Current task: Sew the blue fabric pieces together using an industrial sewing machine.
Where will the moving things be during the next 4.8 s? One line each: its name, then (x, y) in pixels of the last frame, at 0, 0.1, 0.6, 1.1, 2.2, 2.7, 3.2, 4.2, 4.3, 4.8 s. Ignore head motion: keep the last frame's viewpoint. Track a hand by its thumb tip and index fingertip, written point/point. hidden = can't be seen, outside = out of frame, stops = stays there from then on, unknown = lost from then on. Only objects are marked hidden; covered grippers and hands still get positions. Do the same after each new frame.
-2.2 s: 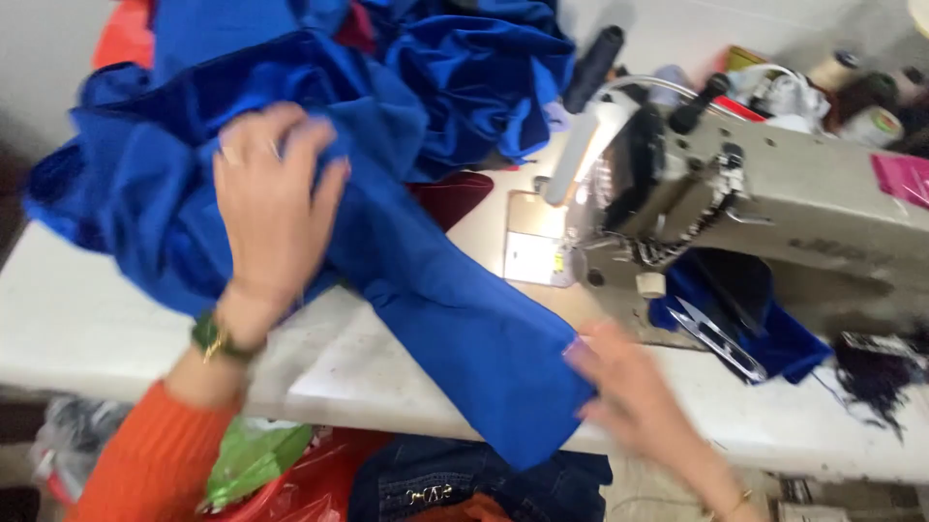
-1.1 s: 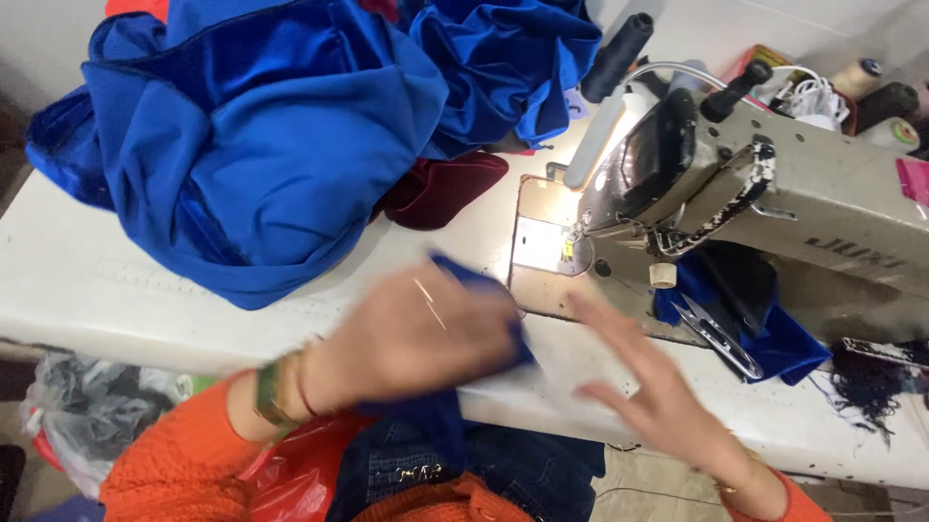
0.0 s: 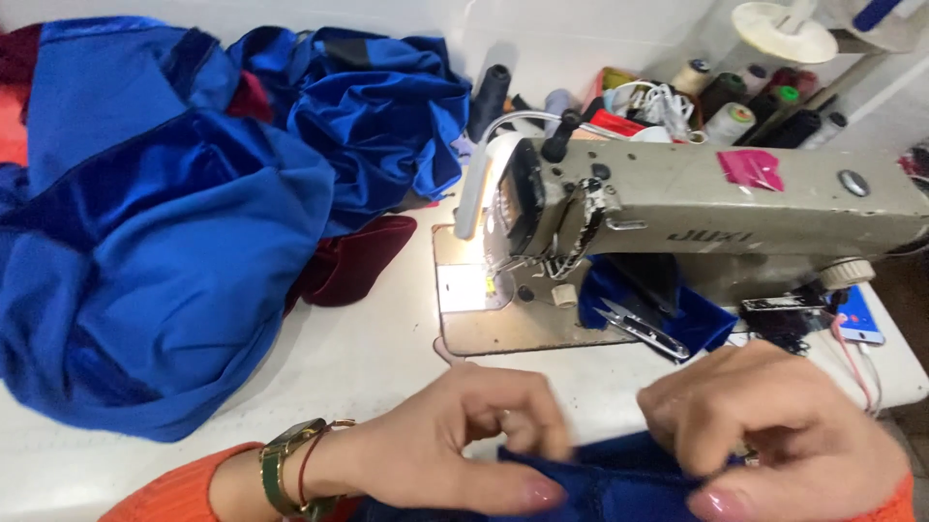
blue fabric sleeve piece: (610, 486) (603, 474) (511, 414) (517, 433) (522, 417) (589, 423) (513, 438) (513, 414) stops
left hand: (551, 491)/(563, 462) (578, 476)/(611, 431) (531, 371)/(529, 363) (529, 440)/(487, 419) (490, 396)/(491, 399) unknown
right hand: (698, 500)/(729, 482) (649, 433)/(689, 444) (536, 351)/(533, 356) (530, 365)/(545, 384) (570, 390)/(559, 384) (570, 439)/(556, 426) (545, 423)/(535, 406) (542, 358)/(524, 343) (536, 358)/(522, 346) (531, 375)/(536, 361)

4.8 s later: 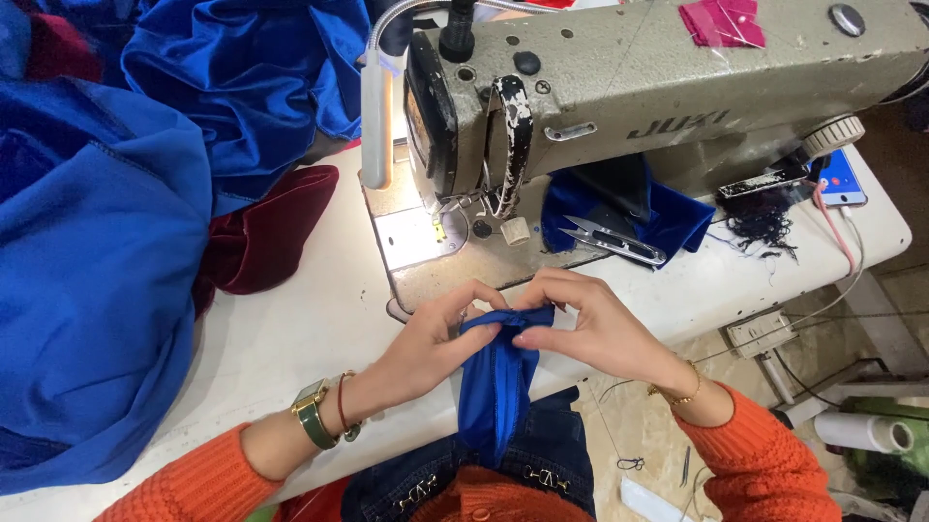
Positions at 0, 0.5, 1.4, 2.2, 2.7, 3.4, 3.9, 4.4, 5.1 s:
blue fabric sleeve piece: (495, 380) (496, 386) (497, 386) (512, 364) (502, 378) (490, 373) (488, 372) (491, 374) (505, 371)
left hand: (497, 323)/(514, 306) (493, 317)/(509, 304) (490, 322)/(512, 354) (476, 315)/(483, 287) (527, 325)/(531, 315) (514, 323)/(522, 337) (520, 330)/(518, 336) (520, 336)/(518, 335) (506, 301)/(495, 336)
right hand: (509, 339)/(513, 322) (524, 329)/(508, 317) (527, 313)/(500, 299) (547, 324)/(543, 326) (524, 322)/(517, 315) (521, 331)/(517, 325) (528, 325)/(530, 333) (554, 309)/(536, 295) (543, 321)/(549, 336)

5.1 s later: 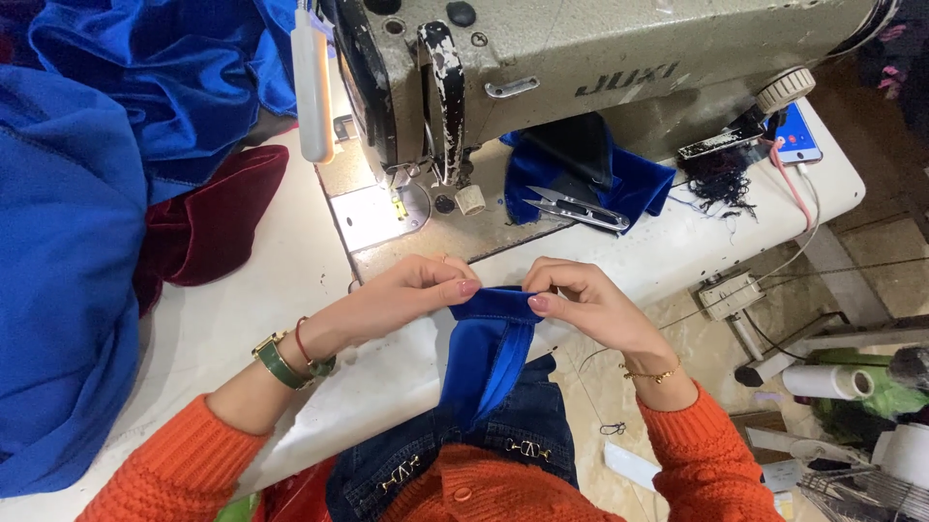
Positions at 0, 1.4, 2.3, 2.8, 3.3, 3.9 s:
left hand: (483, 283)/(474, 319) (498, 304)/(511, 286) (489, 315)/(489, 326) (487, 281)/(484, 326) (495, 278)/(481, 322) (478, 288)/(454, 321)
right hand: (521, 300)/(529, 315) (513, 297)/(504, 315) (505, 305)/(499, 300) (510, 312)/(512, 302) (510, 305)/(512, 307) (526, 294)/(525, 307)

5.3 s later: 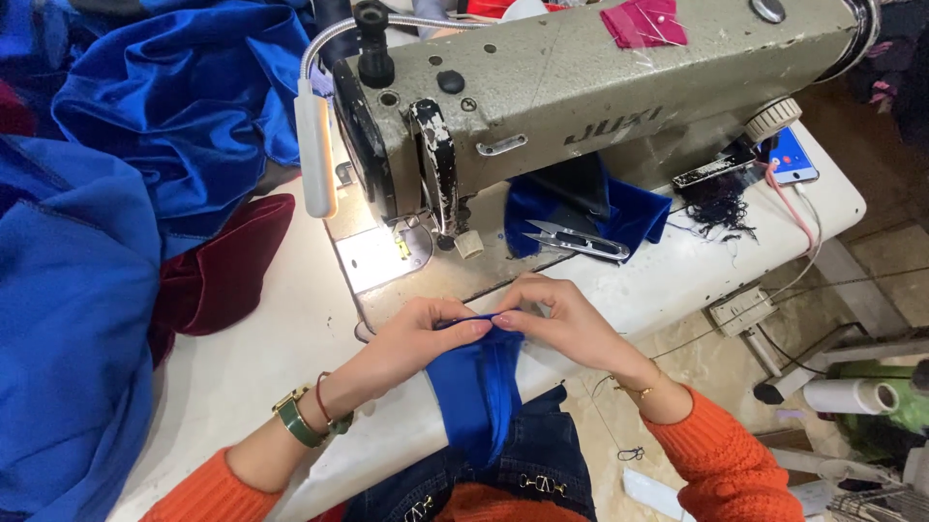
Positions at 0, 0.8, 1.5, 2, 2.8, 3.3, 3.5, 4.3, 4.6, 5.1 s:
blue fabric sleeve piece: (476, 389) (476, 391) (467, 390) (461, 385) (171, 304) (116, 254) (155, 272) (196, 277) (230, 286) (231, 286)
left hand: (489, 328)/(493, 339) (482, 304)/(484, 348) (487, 334)/(484, 335) (481, 334)/(484, 331) (144, 148)/(130, 153) (291, 230)/(278, 229) (320, 258)/(310, 246) (330, 282)/(322, 275) (357, 280)/(358, 290) (373, 304)/(352, 289)
right hand: (495, 321)/(493, 321) (491, 325)/(494, 324) (493, 321)/(489, 327) (502, 321)/(514, 334) (479, 289)/(464, 265) (407, 263)/(413, 255) (437, 255)/(421, 248) (358, 269)/(339, 261) (376, 256)/(361, 259) (388, 290)/(370, 275)

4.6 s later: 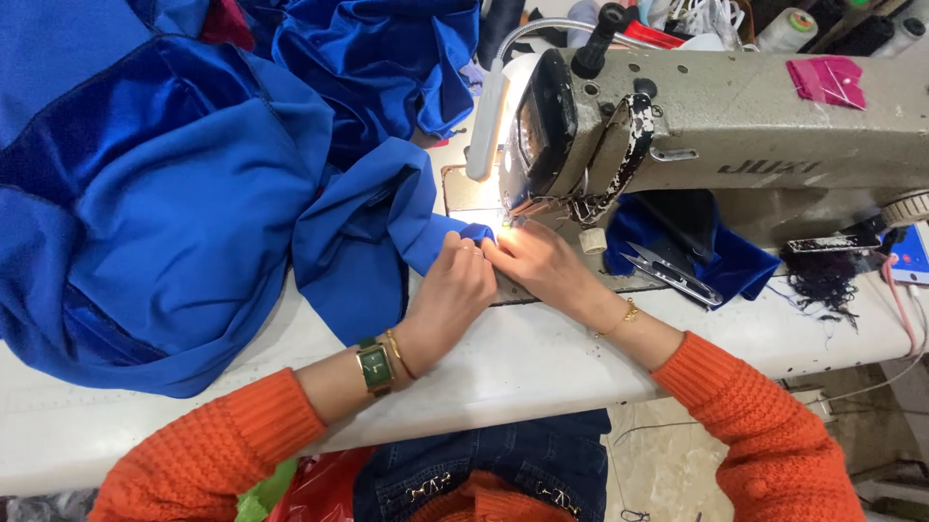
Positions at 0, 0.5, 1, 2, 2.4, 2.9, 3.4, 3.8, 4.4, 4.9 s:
blue fabric sleeve piece: (366, 236) (369, 236) (366, 229) (375, 254) (370, 256) (380, 245) (390, 243) (389, 236) (386, 243) (388, 246)
left hand: (474, 264)/(471, 273) (482, 289)/(467, 271) (462, 301)/(473, 268) (479, 279)/(483, 266) (480, 272)/(481, 255) (487, 261)/(492, 255) (502, 262)/(508, 253) (499, 258)/(505, 248) (500, 251)/(506, 238) (506, 256)/(509, 235)
right hand: (497, 246)/(482, 245) (502, 281)/(488, 262) (511, 290)/(495, 268) (520, 268)/(527, 249) (553, 272)/(556, 253) (547, 281)/(551, 259) (552, 290)/(558, 267) (552, 291)/(557, 266) (554, 297)/(559, 270) (554, 299)/(558, 273)

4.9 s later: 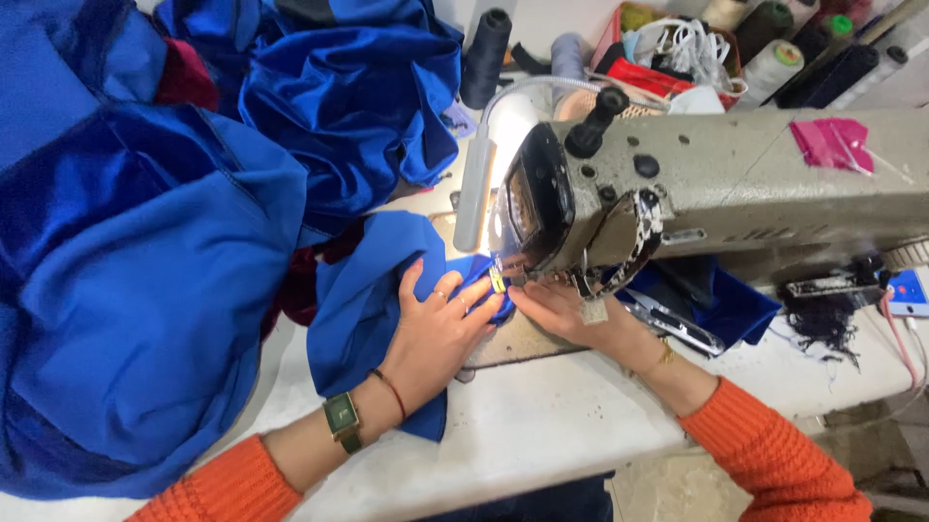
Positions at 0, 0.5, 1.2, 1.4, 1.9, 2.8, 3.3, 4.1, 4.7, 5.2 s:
blue fabric sleeve piece: (372, 300) (374, 303) (370, 302) (367, 302) (364, 307) (359, 305) (362, 305) (394, 329) (404, 324) (403, 323)
left hand: (497, 319)/(499, 296) (498, 325)/(498, 299) (498, 328)/(496, 298) (495, 325)/(493, 298) (490, 326)/(490, 306) (481, 322)/(485, 305) (482, 319)/(486, 304) (504, 284)/(484, 291) (497, 260)/(469, 269) (485, 273)/(480, 244)
right hand: (546, 340)/(549, 312) (552, 339)/(553, 310) (551, 337)/(549, 308) (552, 336)/(548, 307) (529, 283)/(523, 254) (522, 276)/(523, 246) (533, 280)/(536, 239) (504, 305)/(497, 286) (510, 279)/(514, 298) (504, 288)/(512, 296)

